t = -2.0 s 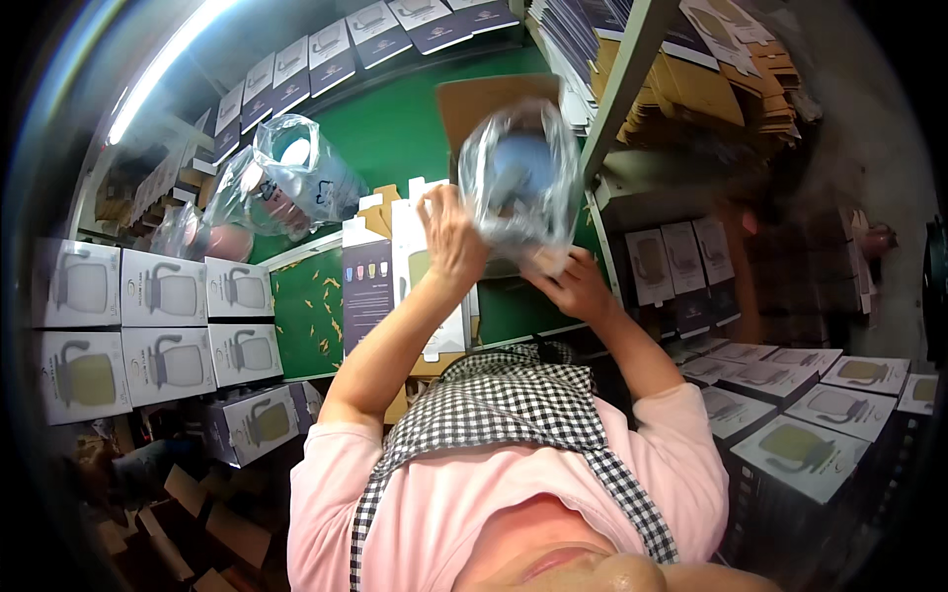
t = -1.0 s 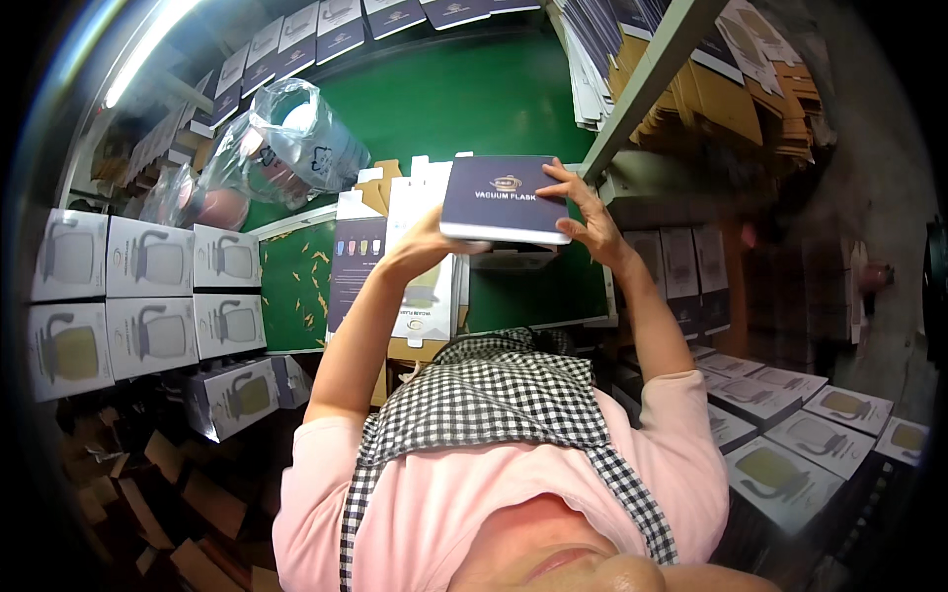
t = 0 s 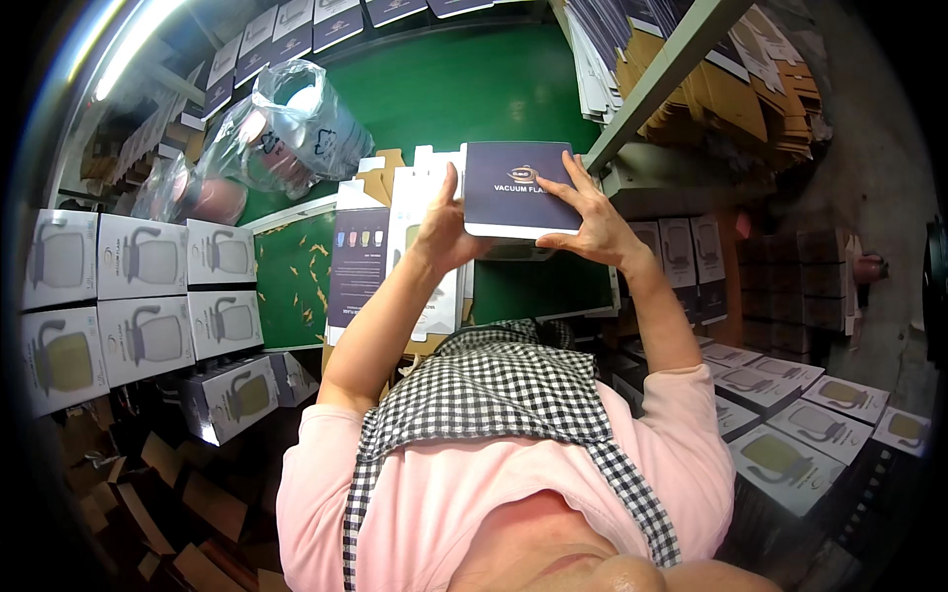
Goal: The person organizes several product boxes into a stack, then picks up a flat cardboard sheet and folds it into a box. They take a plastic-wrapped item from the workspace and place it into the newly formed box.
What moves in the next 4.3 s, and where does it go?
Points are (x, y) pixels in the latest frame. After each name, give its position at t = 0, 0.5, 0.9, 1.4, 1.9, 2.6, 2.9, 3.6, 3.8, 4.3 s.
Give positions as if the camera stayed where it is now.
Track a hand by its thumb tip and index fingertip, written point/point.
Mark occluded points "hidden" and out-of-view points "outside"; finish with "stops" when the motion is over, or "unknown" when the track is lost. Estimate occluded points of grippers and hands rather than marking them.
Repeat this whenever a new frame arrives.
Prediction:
left hand: (455, 166)/(508, 181) (462, 230)/(474, 204) (479, 245)/(480, 212) (489, 239)/(485, 208) (500, 241)/(493, 214) (501, 233)/(493, 213) (502, 232)/(494, 210) (532, 245)/(535, 233) (509, 202)/(495, 175) (512, 197)/(475, 156)
right hand: (538, 253)/(540, 181) (530, 239)/(538, 188) (525, 255)/(530, 193) (554, 241)/(552, 195) (543, 247)/(559, 188) (573, 220)/(589, 224) (568, 220)/(588, 223) (540, 254)/(542, 252) (541, 247)/(539, 228) (533, 250)/(537, 230)

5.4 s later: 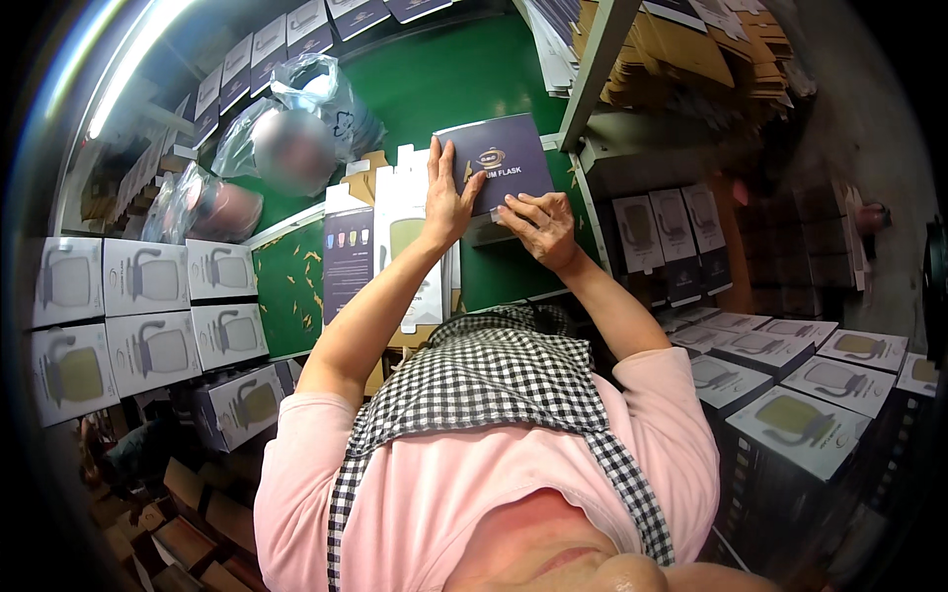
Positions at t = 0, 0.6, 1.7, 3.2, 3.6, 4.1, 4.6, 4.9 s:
purple and white vacuum flask box: (493, 173) (542, 141) (547, 128) stops
purple and white vacuum flask box: (375, 246) (375, 246) (318, 295) (329, 204) (353, 220) (338, 235) (330, 249) (374, 182)
left hand: (480, 176)/(449, 143) (527, 152)/(483, 120) (287, 316)/(275, 329) (237, 200)/(272, 184) (304, 211)/(299, 201) (341, 226)/(281, 199) (278, 285)/(254, 262) (326, 225)/(323, 211)
right hand: (507, 225)/(504, 212) (581, 149)/(593, 127) (329, 276)/(349, 237) (359, 137)/(350, 102) (341, 221)/(326, 145) (345, 204)/(345, 174) (384, 204)/(399, 186) (427, 243)/(418, 227)

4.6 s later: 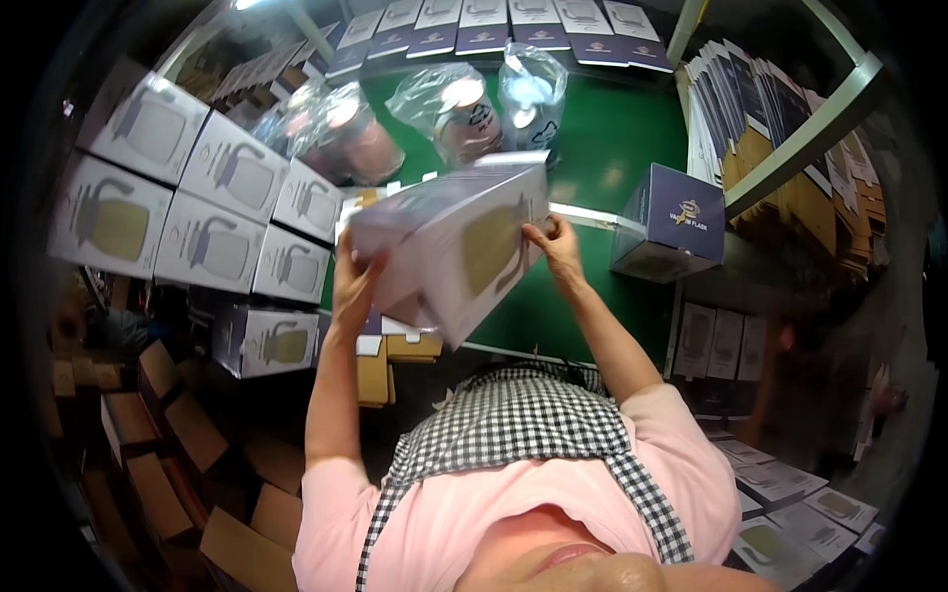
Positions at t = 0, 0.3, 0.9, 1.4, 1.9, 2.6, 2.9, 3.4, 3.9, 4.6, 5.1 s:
purple and white vacuum flask box: (450, 246) (532, 206) (590, 222) (633, 225) (573, 216) (578, 199) (580, 220) (576, 236) stops
blue flask in plastic bag: (532, 104) (532, 104) (498, 71) (614, 179) (577, 218) (577, 205) (581, 205) hidden hidden hidden hidden
left hand: (390, 256)/(371, 221) (443, 217)/(443, 202) (489, 69)/(482, 98) (500, 129)/(486, 150) (535, 246)/(532, 214) (605, 244)/(577, 205) (610, 267)/(609, 224) (545, 261)/(540, 230) (540, 282)/(539, 259) (552, 220)/(540, 198) (552, 216)/(533, 191)
right hand: (522, 230)/(535, 217) (559, 287)/(559, 270) (596, 300)/(587, 279) (594, 299)/(587, 282) (605, 262)/(630, 217) (613, 157)/(640, 132) (660, 166)/(635, 162) (594, 275)/(593, 229) (595, 279)/(585, 237) (570, 284)/(568, 268) (566, 282)/(569, 268)

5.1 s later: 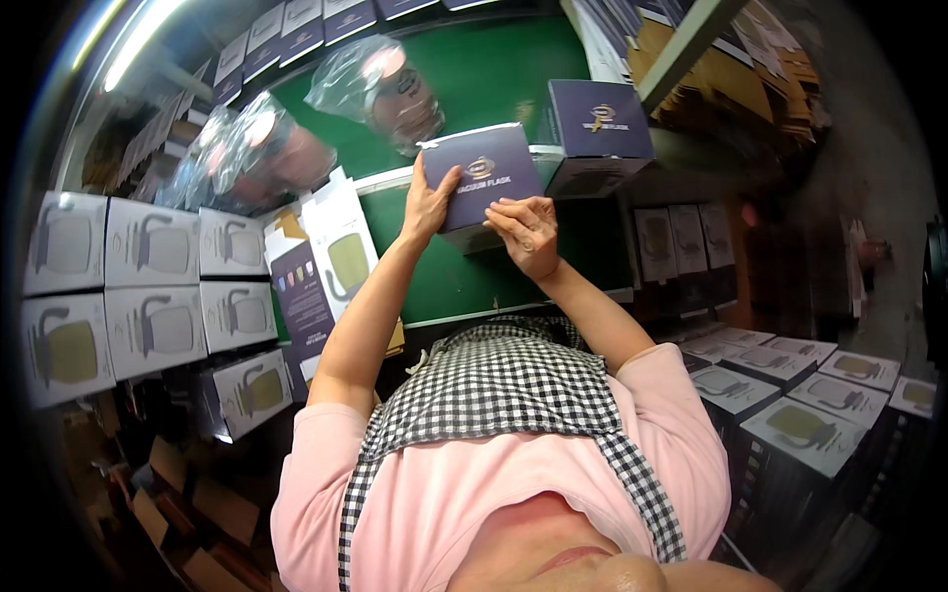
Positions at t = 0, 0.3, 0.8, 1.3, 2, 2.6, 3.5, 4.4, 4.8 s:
purple and white vacuum flask box: (597, 135) (597, 135) (581, 134) (563, 140) (516, 212) (548, 215) (553, 199) hidden hidden
purple and white vacuum flask box: (481, 184) (476, 189) (468, 190) (459, 167) (408, 191) (394, 239) (425, 226) hidden hidden
left hand: (457, 169)/(431, 151) (428, 165)/(442, 172) (407, 167)/(434, 175) (406, 149)/(445, 162) (396, 169)/(421, 176) (336, 239)/(368, 216) (482, 250)/(489, 247) unknown
right hand: (492, 229)/(489, 213) (655, 160)/(679, 157) (634, 108)/(601, 113) (622, 120)/(588, 128) (589, 232)/(588, 223) (400, 247)/(437, 197) (640, 224)/(629, 189) unknown

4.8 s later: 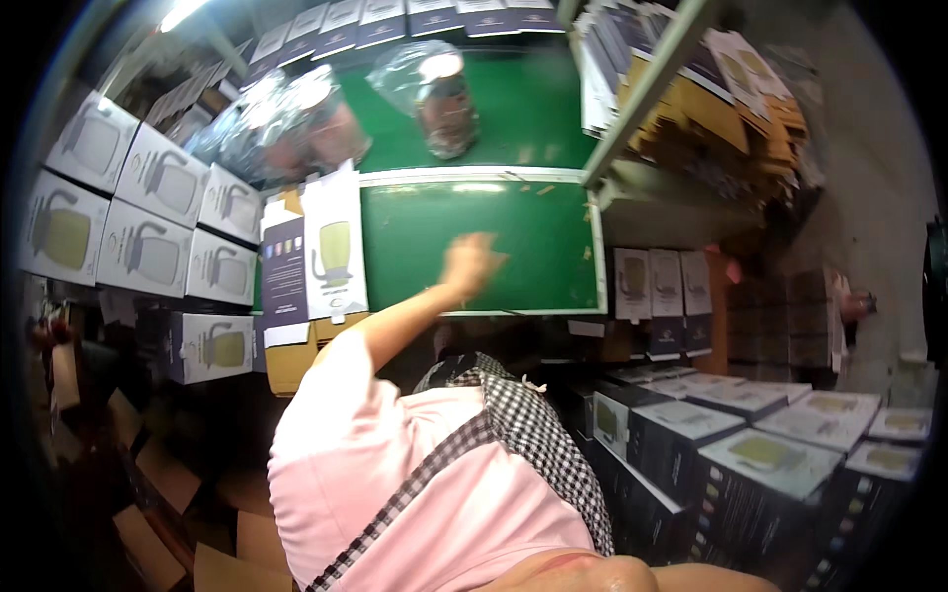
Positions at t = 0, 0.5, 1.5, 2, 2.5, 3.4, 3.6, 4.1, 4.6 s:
stack of flat printed boxes: (311, 262) (314, 259) (511, 209) (539, 239) (496, 215) stops
pink flask in plastic bag: (438, 101) (438, 101) (438, 101) (438, 101) (467, 106) hidden hidden hidden hidden
left hand: (499, 266)/(494, 248) (284, 285)/(266, 303) (465, 243)/(451, 246) (439, 234)/(414, 229) (335, 291)/(330, 292) (282, 441)/(284, 447) (308, 487)/(313, 493) (360, 514)/(374, 520) (295, 494)/(310, 491)
right hand: (718, 417)/(719, 414) (352, 252)/(378, 240) (558, 208)/(584, 188) (558, 236)/(586, 218) (467, 116)/(471, 121) (281, 300)/(272, 297) (213, 369)/(200, 358) (175, 414)/(169, 416) (204, 425)/(198, 403)

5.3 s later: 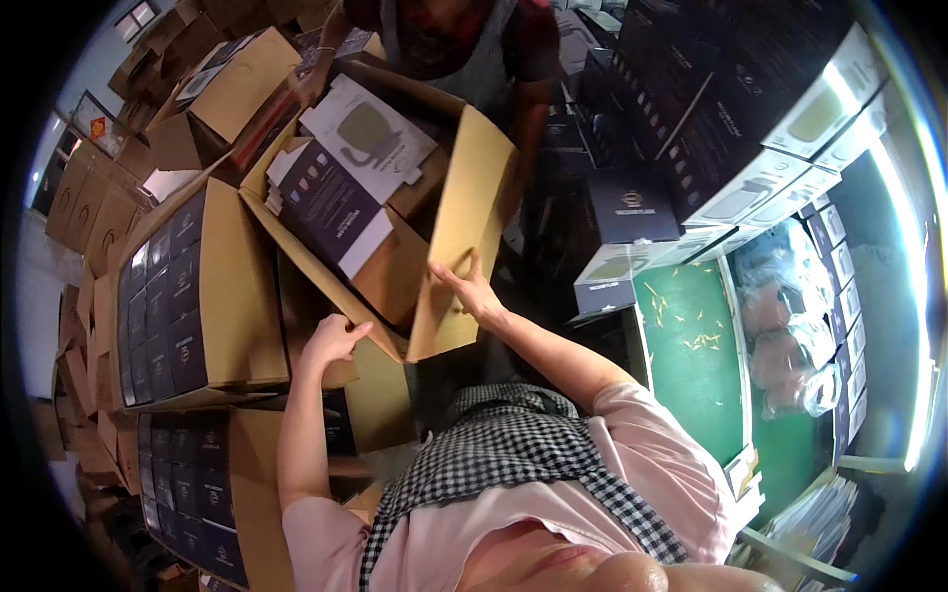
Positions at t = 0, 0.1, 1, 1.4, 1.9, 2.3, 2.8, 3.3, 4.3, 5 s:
large cardboard carton of flat boxes: (378, 215) (385, 215) (392, 251) (404, 323) (437, 379) (443, 390) (449, 424) (470, 444) (411, 411) (414, 410)
left hand: (366, 326)/(356, 329) (347, 292)/(331, 298) (280, 211)/(277, 200) (279, 266)/(279, 259) (312, 323)/(309, 318) (313, 340)/(311, 334) (322, 346)/(321, 341) (352, 341)/(352, 334) (392, 468)/(370, 457) (367, 463)/(361, 461)
right hand: (429, 271)/(478, 256) (434, 278)/(489, 262) (480, 323)/(493, 305) (488, 418)/(500, 399) (503, 475)/(513, 460) (503, 493)/(515, 480) (500, 517)/(515, 505) (512, 532)/(522, 520) (479, 475)/(496, 467) (496, 425)/(502, 420)

